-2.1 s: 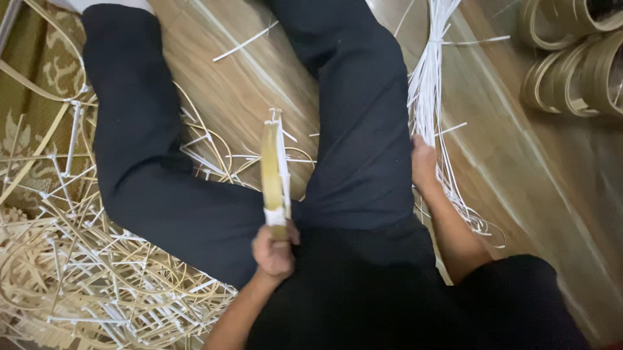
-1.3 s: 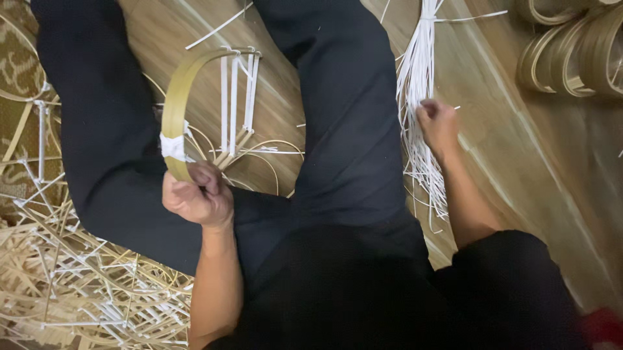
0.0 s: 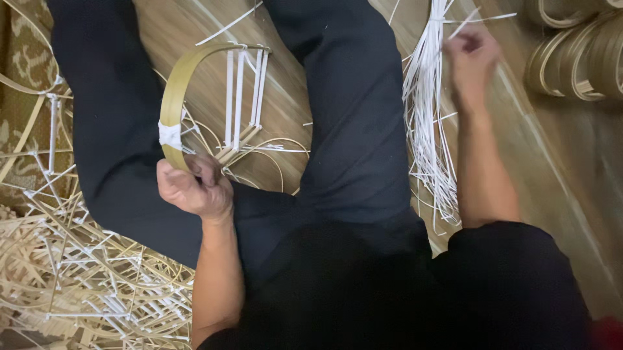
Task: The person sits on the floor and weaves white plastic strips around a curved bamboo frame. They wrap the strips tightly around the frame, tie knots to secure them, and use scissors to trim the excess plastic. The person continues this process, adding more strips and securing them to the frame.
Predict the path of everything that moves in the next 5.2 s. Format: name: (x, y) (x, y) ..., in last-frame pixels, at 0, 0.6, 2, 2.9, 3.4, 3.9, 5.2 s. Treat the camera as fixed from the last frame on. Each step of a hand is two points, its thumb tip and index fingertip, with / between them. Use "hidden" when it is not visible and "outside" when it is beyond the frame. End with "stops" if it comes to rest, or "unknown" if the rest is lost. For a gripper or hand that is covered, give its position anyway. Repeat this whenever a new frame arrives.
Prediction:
curved bamboo frame with white crossbars: (200, 107) (159, 122) (95, 249) (157, 225) (143, 245) (270, 249) (110, 185)
white plastic strip: (463, 23) (524, 63) (170, 295) (188, 284) (162, 310) (148, 294) (211, 335)
left hand: (172, 177)/(193, 171) (116, 212)/(136, 198) (115, 303)/(131, 286) (150, 281)/(168, 280) (94, 319)/(146, 305) (197, 301)/(234, 286) (62, 237)/(104, 237)
right hand: (449, 43)/(455, 39) (622, 88)/(621, 88) (208, 305)/(213, 298) (213, 293)/(219, 281) (198, 322)/(205, 308) (111, 286)/(111, 271) (245, 345)/(232, 339)

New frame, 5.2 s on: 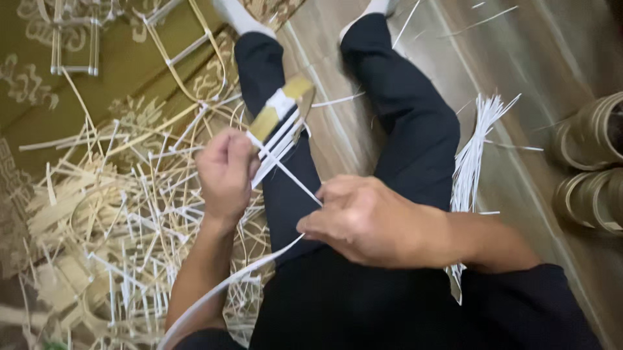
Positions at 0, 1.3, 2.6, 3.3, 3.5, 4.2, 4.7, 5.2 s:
curved bamboo frame with white crossbars: (280, 126) (218, 118) (288, 145) (223, 135) (222, 135) (272, 135) (317, 145) (359, 194)
white plastic strip: (297, 219) (344, 123) (321, 194) (309, 180) (313, 184) (303, 181) (304, 192) (295, 181)
left hand: (243, 139)/(252, 156) (196, 124)/(207, 144) (295, 180)/(304, 180) (295, 169)/(289, 172) (293, 172)/(285, 176) (234, 152)/(241, 168) (288, 177)/(286, 186) (319, 211)/(330, 215)
right hand: (312, 239)/(308, 228) (378, 258)/(366, 226) (331, 190)/(326, 164) (330, 204)/(330, 207) (337, 203)/(336, 205) (336, 228)/(331, 209) (308, 206)/(307, 196) (287, 166)/(285, 159)

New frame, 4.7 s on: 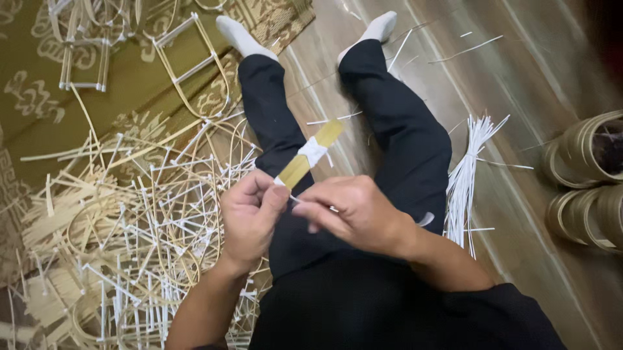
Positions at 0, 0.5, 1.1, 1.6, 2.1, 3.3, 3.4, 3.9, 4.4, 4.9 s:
curved bamboo frame with white crossbars: (309, 156) (350, 201) (262, 147) (230, 139) (207, 145) (291, 147) (310, 161) (338, 173) (263, 146) (259, 146)
white plastic strip: (297, 200) (288, 190) (200, 179) (306, 203) (328, 209) (291, 189) (292, 186) (286, 171) (319, 205) (325, 203)
left hand: (282, 187)/(280, 195) (313, 218)/(323, 222) (308, 191)/(311, 187) (296, 175)/(286, 181) (298, 181)/(291, 184) (273, 185)/(272, 191) (287, 200)/(290, 200) (299, 199)/(312, 200) (316, 189)/(316, 184) (300, 187)/(294, 189)
right hand: (301, 213)/(301, 204) (280, 175)/(278, 168) (297, 193)/(289, 179) (330, 206)/(320, 199) (343, 222)/(333, 215) (305, 192)/(302, 191) (310, 178)/(306, 180) (296, 168)/(290, 150) (316, 199)/(302, 185) (329, 205)/(316, 196)

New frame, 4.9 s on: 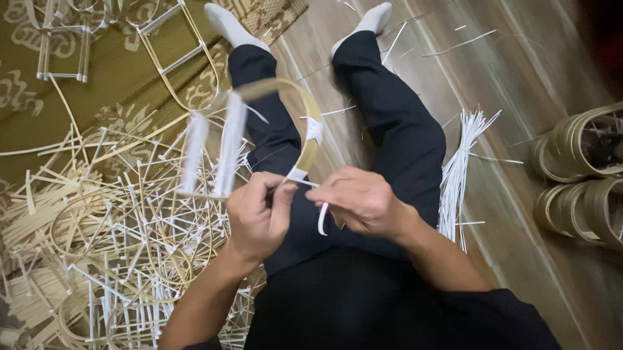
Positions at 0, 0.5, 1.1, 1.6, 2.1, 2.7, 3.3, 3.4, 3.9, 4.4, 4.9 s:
curved bamboo frame with white crossbars: (248, 138) (292, 151) (268, 146) (173, 239) (243, 271) (244, 271) (238, 273) (238, 275) (236, 275) stops
white plastic strip: (317, 197) (294, 216) (251, 158) (137, 188) (331, 206) (328, 203) (294, 201) (296, 200) (298, 199) stops
left hand: (292, 181)/(285, 183) (257, 181)/(259, 193) (232, 154)/(220, 147) (151, 155)/(165, 156) (300, 190)/(303, 178) (302, 202)/(304, 195) (291, 210)/(289, 207) (293, 208)/(291, 208) (298, 203)/(296, 202) stops
right hand: (322, 199)/(308, 191) (300, 209)/(286, 202) (265, 175)/(260, 167) (374, 150)/(363, 144) (306, 186)/(296, 184) (306, 192)/(299, 189) (304, 194)/(296, 193) stops

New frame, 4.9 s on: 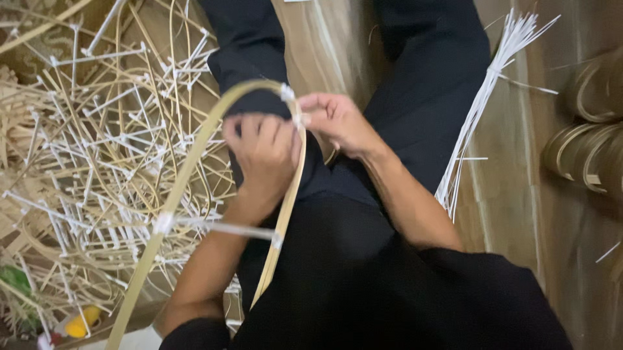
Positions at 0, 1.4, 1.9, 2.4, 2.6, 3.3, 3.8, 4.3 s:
curved bamboo frame with white crossbars: (214, 212) (234, 215) (217, 208) (164, 158) (126, 75) (100, 124) (148, 135) (161, 143)
white plastic strip: (300, 121) (268, 117) (255, 42) hidden hidden hidden hidden hidden
black-handled scissors: hidden hidden hidden hidden hidden hidden (452, 153) (246, 229)
left hand: (298, 131)/(292, 129) (265, 96)/(261, 93) (258, 114)/(267, 119) (89, 100)/(105, 93) (16, 118)/(21, 109) (111, 152)/(86, 129) (152, 159)/(141, 163) (183, 171)/(169, 169)
right hand: (304, 120)/(293, 109) (294, 134)/(283, 107) (287, 131)/(276, 107) (507, 114)/(501, 103) (447, 148)/(447, 143) (423, 148)/(431, 145) (432, 154)/(442, 138) (246, 256)/(255, 255)

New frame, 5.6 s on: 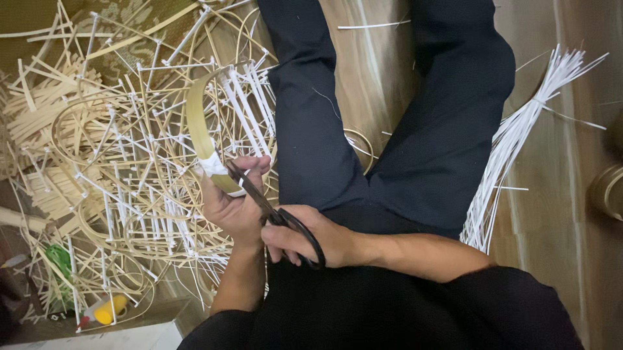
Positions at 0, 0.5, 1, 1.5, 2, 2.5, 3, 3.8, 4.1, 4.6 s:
curved bamboo frame with white crossbars: (224, 131) (235, 116) (287, 117) (267, 119) (248, 149) (216, 157) (223, 157) (243, 145) (251, 138) (208, 146)
black-handled scissors: (273, 214) (328, 211) (349, 177) (595, 129) (439, 172) (447, 172) (447, 172) (447, 172) (447, 172) hidden
left hand: (253, 166)/(238, 160) (206, 155)/(198, 135) (255, 122)/(234, 85) (182, 158)/(208, 139) (150, 162)/(171, 183) (119, 161)/(126, 200) (125, 164)/(125, 196) (131, 150)/(162, 170) (140, 139)/(173, 161) (83, 216)/(102, 221)
right hand: (269, 233)/(276, 247) (293, 208)/(305, 208) (296, 202)/(316, 165) (449, 131)/(451, 125) (424, 190)/(436, 190) (460, 168)/(463, 168) (469, 147)/(490, 146) (464, 149)/(482, 149) (462, 153)/(475, 151) (448, 151)/(462, 148)

